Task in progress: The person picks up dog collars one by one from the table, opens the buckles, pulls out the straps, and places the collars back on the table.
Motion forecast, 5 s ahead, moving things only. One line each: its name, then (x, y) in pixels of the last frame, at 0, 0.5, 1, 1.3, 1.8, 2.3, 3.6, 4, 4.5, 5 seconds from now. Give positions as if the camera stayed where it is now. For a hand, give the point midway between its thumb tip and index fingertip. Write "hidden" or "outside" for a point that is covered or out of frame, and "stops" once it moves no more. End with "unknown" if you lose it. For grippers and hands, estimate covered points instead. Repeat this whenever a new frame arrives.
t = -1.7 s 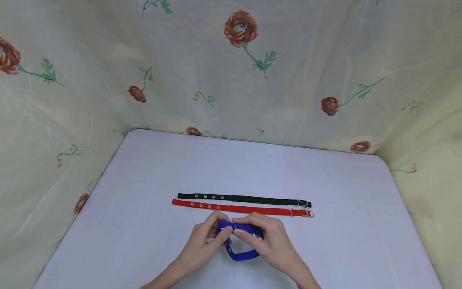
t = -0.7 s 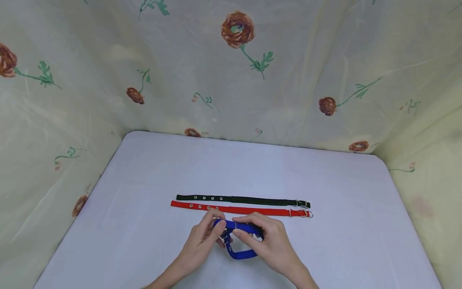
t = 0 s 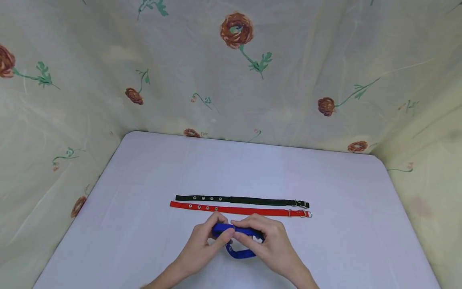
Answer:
blue dog collar: (244, 254) (244, 255) (246, 254) (247, 254) (252, 267) (251, 269) (231, 247) (232, 243) stops
left hand: (241, 221) (241, 222) (237, 219) (233, 217) (227, 213) (237, 218) (245, 220) (245, 217) stops
right hand: (241, 224) (242, 225) (243, 222) (246, 221) (251, 221) (253, 219) (242, 218) (242, 215) (245, 212) (245, 212)

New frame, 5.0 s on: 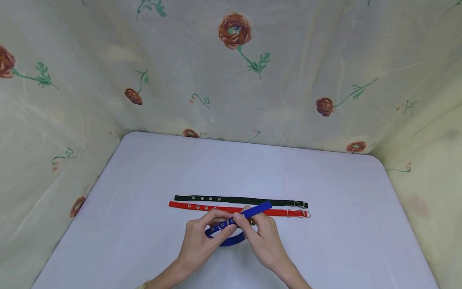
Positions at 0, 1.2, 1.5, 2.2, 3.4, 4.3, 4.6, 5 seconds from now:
blue dog collar: (232, 241) (230, 253) (230, 253) (230, 255) (232, 258) (232, 258) (236, 251) (236, 252)

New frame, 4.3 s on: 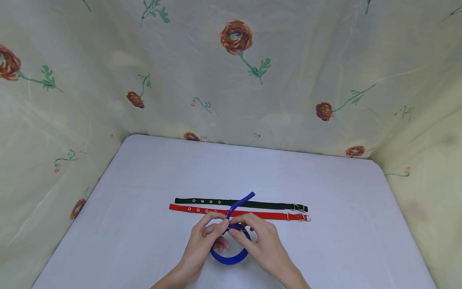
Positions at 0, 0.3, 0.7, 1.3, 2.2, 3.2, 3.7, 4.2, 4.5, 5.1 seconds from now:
left hand: (237, 213) (238, 214) (240, 216) (236, 220) (240, 221) stops
right hand: (238, 220) (244, 216) (245, 215) (246, 214) (245, 217) (247, 216) (249, 214) (250, 213) (248, 215) (247, 216)

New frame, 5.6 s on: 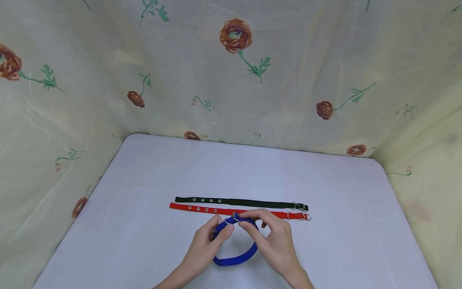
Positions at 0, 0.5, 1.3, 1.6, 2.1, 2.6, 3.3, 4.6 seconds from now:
blue dog collar: (238, 260) (238, 259) (239, 258) (240, 260) (240, 259) (242, 259) (241, 249) (246, 195)
left hand: (238, 223) (241, 219) (240, 220) (242, 219) (239, 221) (232, 212) (192, 194) (179, 182)
right hand: (248, 214) (248, 215) (249, 214) (248, 216) (249, 216) (259, 206) (281, 199) (319, 178)

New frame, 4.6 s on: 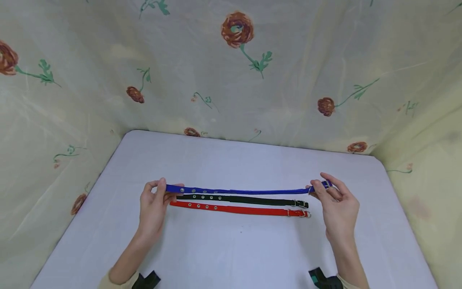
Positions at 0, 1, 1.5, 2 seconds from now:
left hand: (180, 179) (193, 175) (195, 177) (197, 179)
right hand: (320, 175) (309, 181) (304, 183) (303, 186)

